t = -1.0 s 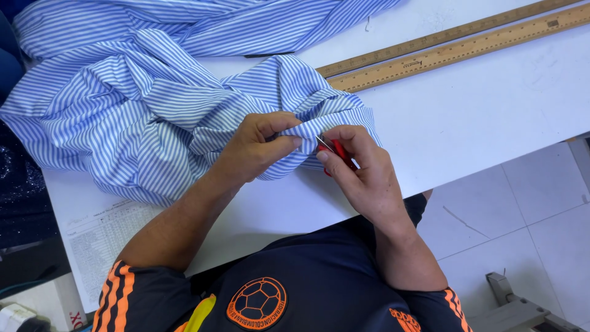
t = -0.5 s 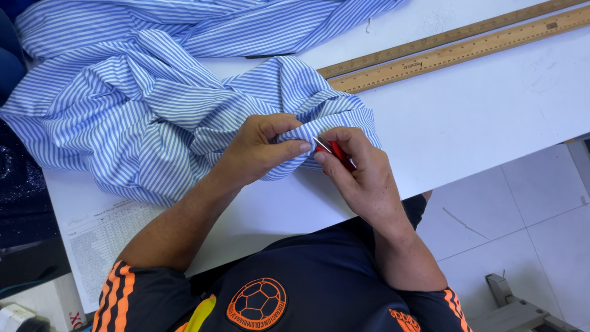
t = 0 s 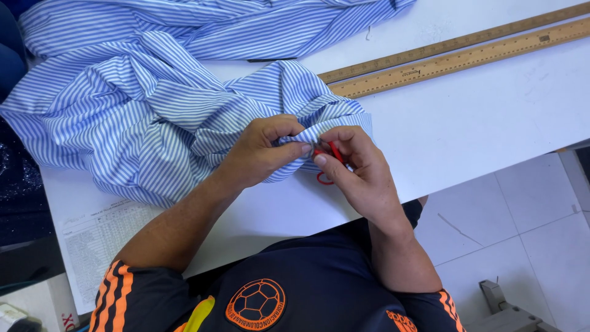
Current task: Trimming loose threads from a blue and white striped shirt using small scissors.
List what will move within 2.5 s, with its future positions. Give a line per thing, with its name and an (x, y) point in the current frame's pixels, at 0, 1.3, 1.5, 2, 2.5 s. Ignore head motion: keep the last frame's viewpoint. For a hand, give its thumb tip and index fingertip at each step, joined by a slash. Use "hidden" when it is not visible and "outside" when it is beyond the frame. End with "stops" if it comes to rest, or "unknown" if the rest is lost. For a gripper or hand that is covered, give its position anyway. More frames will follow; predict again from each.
small red scissors: (332, 157) (338, 156) (337, 156) (335, 156) (345, 176)
right hand: (317, 158)/(322, 137) (321, 158)/(328, 141) (320, 155)/(327, 138) (321, 156)/(328, 137) (344, 160)/(343, 143)

